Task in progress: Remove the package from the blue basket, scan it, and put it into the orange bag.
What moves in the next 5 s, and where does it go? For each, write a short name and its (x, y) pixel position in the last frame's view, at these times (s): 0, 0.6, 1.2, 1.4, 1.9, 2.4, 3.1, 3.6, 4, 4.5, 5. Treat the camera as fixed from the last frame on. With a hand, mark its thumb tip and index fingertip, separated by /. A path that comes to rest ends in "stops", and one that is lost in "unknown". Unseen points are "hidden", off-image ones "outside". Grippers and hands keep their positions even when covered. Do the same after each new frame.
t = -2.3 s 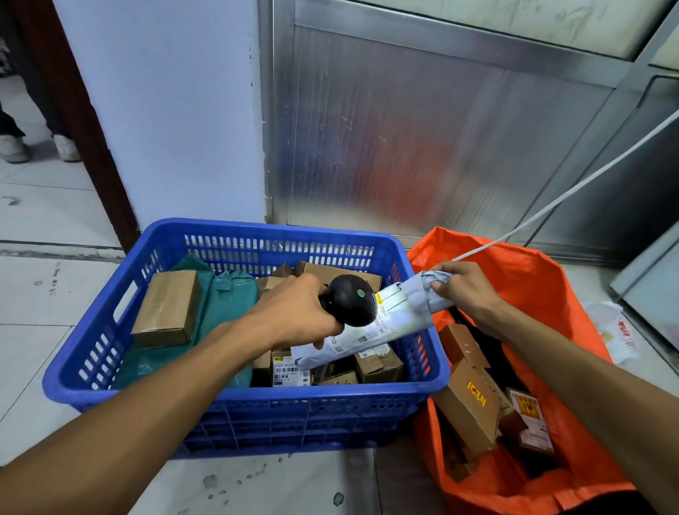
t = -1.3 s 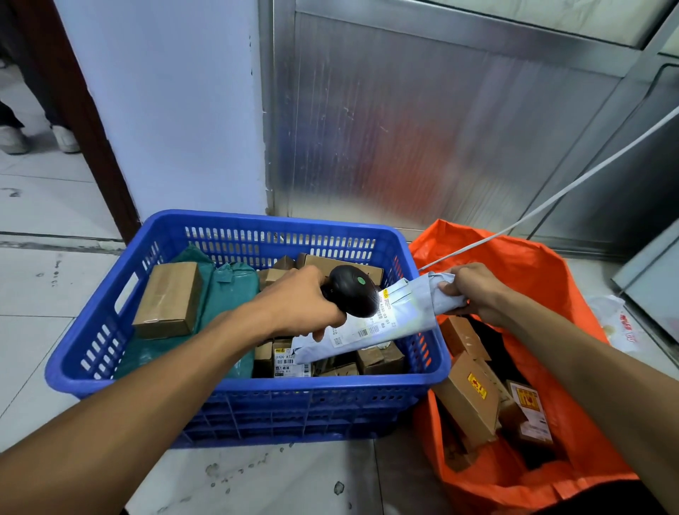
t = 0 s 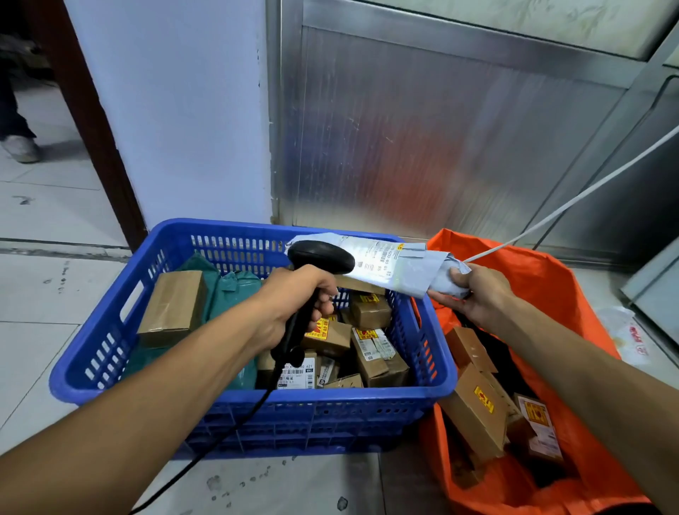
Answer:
black barcode scanner: (319, 260) (320, 261) (323, 265) (325, 263) (324, 262) (323, 263) (325, 264) (331, 266) (335, 271) (333, 270) (326, 266)
white plastic mailer: (380, 264) (378, 255) (379, 263) (377, 269) (375, 269) (375, 270) (444, 278) (530, 335) (529, 351) (477, 369) (477, 369)
left hand: (335, 295)/(329, 299) (335, 290)/(335, 296) (340, 286)/(328, 286) (340, 285)/(330, 287) (338, 284)/(329, 286) (339, 284)/(329, 283) (340, 286)/(331, 285) (345, 289)/(342, 293) (348, 293)/(344, 295) (346, 293)/(342, 295) (339, 289)/(337, 290)
right hand: (447, 278)/(445, 266) (443, 269)/(441, 256) (441, 275)/(440, 261) (436, 277)/(437, 265) (434, 278)/(433, 267) (432, 278)/(432, 266) (517, 302)/(505, 292) (593, 374)/(592, 368) (573, 367)/(565, 363) (557, 356)/(560, 366) (452, 305)/(446, 309)

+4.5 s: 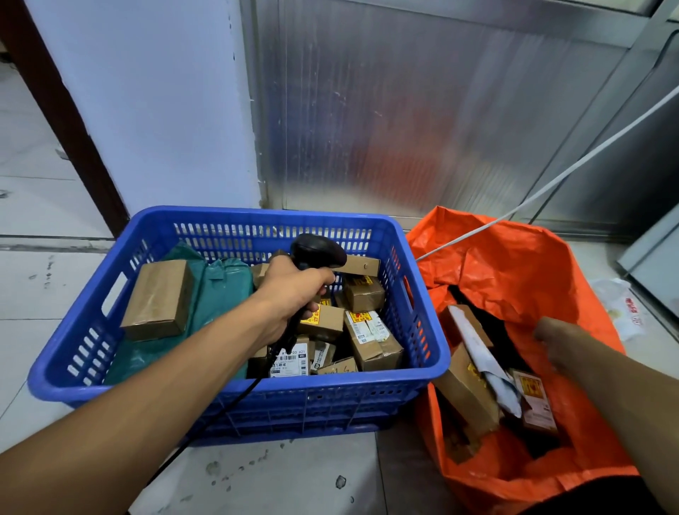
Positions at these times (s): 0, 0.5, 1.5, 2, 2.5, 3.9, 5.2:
black barcode scanner: (317, 254) (309, 250) (272, 234) (275, 233) (269, 226) (304, 252) (339, 274)
small cardboard box with yellow sticker: (323, 321) (323, 321) (306, 317) (309, 321) (316, 317) (373, 361) (391, 281)
left hand: (331, 278)/(328, 280) (323, 274)/(321, 275) (290, 257)/(285, 260) (291, 257)/(287, 262) (284, 251)/(281, 253) (315, 279)/(313, 282) (348, 299)/(341, 287)
right hand: (552, 331)/(555, 341) (444, 285)/(438, 290) (318, 338)/(312, 334) (320, 341)/(314, 336) (342, 330)/(332, 328) (401, 388)/(393, 344) (395, 322)/(423, 260)

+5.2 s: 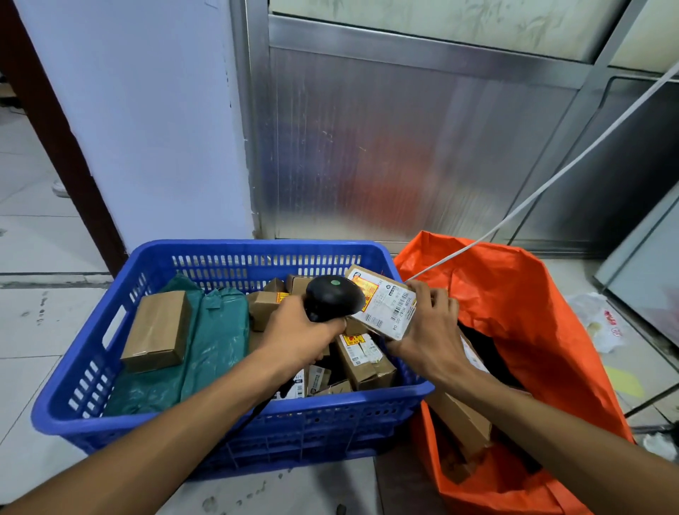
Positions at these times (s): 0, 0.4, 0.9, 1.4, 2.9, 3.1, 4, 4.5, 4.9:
black barcode scanner: (332, 298) (341, 300) (337, 304) (337, 302) (337, 300) (335, 297) (320, 283) (314, 276) (303, 271)
small cardboard box with yellow sticker: (380, 303) (385, 294) (383, 294) (400, 288) (459, 347) (455, 343) stops
left hand: (342, 321)/(335, 310) (348, 327)/(346, 320) (341, 330)/(339, 336) (342, 326)/(345, 318) (339, 328)/(340, 334) (336, 326)/(337, 334) (324, 308)/(327, 315) (320, 301)/(322, 305) (310, 295)/(313, 295)
right hand: (386, 341)/(408, 282) (394, 332)/(419, 276) (391, 329)/(420, 275) (402, 323)/(436, 278) (447, 351)/(465, 341) (401, 340)/(405, 326) (350, 385)/(381, 349) (348, 360)/(382, 336) (355, 353)/(389, 337)

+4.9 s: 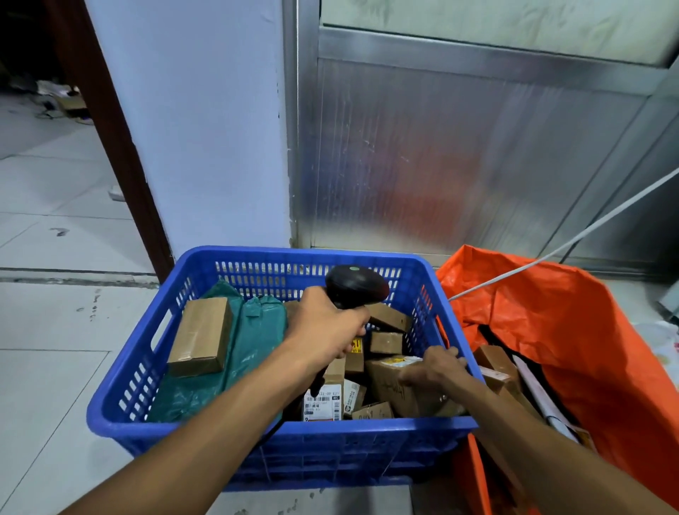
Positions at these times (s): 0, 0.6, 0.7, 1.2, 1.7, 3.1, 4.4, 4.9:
black barcode scanner: (355, 288) (353, 290) (354, 292) (367, 320) (350, 351) (354, 367) (355, 375) (347, 373)
long taped cardboard box with label: (408, 384) (421, 377) (430, 374) (457, 412) (426, 401) (433, 392) (443, 419) (441, 428)
left hand: (362, 314)/(365, 314) (361, 317)/(357, 313) (362, 318)/(356, 317) (368, 351)/(372, 351) (354, 389)/(356, 402) (357, 404)/(356, 414) (358, 410)/(359, 420) (350, 409)/(350, 417)
right hand: (398, 374)/(434, 358) (422, 389)/(446, 341) (440, 409)/(458, 346) (448, 449)/(464, 375) (432, 421)/(448, 329) (434, 421)/(451, 325) (450, 420)/(457, 329) (449, 423)/(456, 332)

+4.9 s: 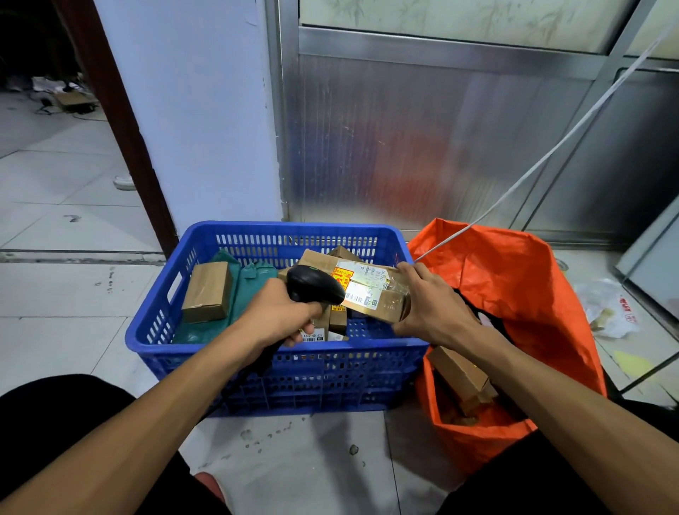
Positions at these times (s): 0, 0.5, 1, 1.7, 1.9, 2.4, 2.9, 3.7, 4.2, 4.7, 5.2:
black barcode scanner: (313, 286) (328, 300) (328, 305) (326, 298) (326, 299) (326, 298) (327, 299) (307, 271) (296, 267) (300, 268) (304, 271)
long taped cardboard box with label: (353, 286) (357, 303) (358, 312) (353, 313) (353, 314) (353, 316) (354, 312) (353, 266) (355, 251) stops
left hand: (315, 309)/(315, 314) (330, 318)/(322, 302) (322, 323)/(317, 303) (315, 311)/(300, 309) (312, 311)/(298, 309) (308, 309)/(296, 311) (312, 312)/(298, 313) (311, 303)/(312, 296) (303, 292)/(301, 290) (307, 291)/(304, 285) (312, 293)/(308, 285)
right hand: (390, 325)/(397, 265) (394, 338)/(385, 271) (390, 342)/(376, 276) (392, 342)/(376, 278) (391, 341)/(376, 276) (390, 344)/(376, 282) (392, 341)/(380, 276) (393, 314)/(402, 250) (393, 305)/(408, 240) stops

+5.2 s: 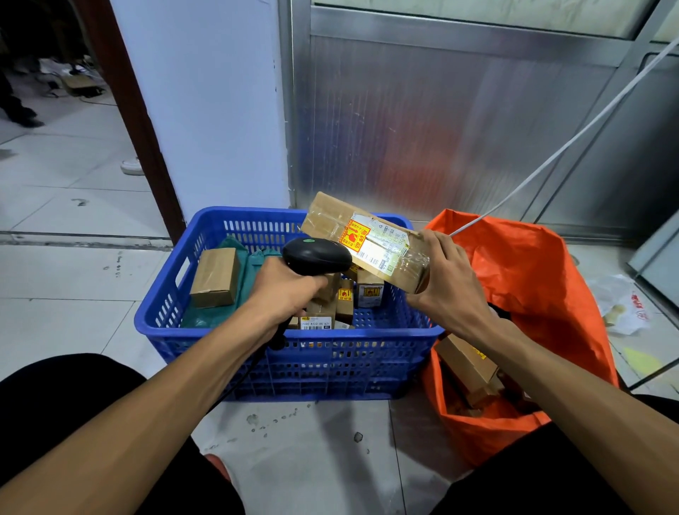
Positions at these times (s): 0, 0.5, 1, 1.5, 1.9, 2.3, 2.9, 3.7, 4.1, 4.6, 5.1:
black barcode scanner: (315, 257) (314, 256) (318, 260) (319, 264) (316, 261) (318, 259) (317, 260) (323, 259) (314, 253) (308, 247) (307, 229)
long taped cardboard box with label: (367, 242) (365, 244) (365, 245) (371, 246) (428, 244) (491, 269) (501, 329) (517, 334) stops
left hand: (323, 280)/(319, 271) (320, 279)/(314, 273) (324, 285)/(319, 278) (326, 289)/(322, 283) (324, 287)/(322, 280) (327, 286)/(326, 279) (327, 284)/(325, 282) (331, 283)/(329, 283) (314, 278)/(312, 277) (308, 270)/(304, 264) (306, 250)/(302, 248)
right hand: (405, 296)/(421, 230) (406, 298)/(421, 231) (406, 298)/(421, 233) (410, 298)/(426, 234) (454, 288)/(483, 230) (513, 298)/(545, 262) (493, 328)/(531, 331) (483, 304)/(492, 316) (389, 272)/(391, 266) (332, 314)/(338, 325) (321, 320)/(323, 308)

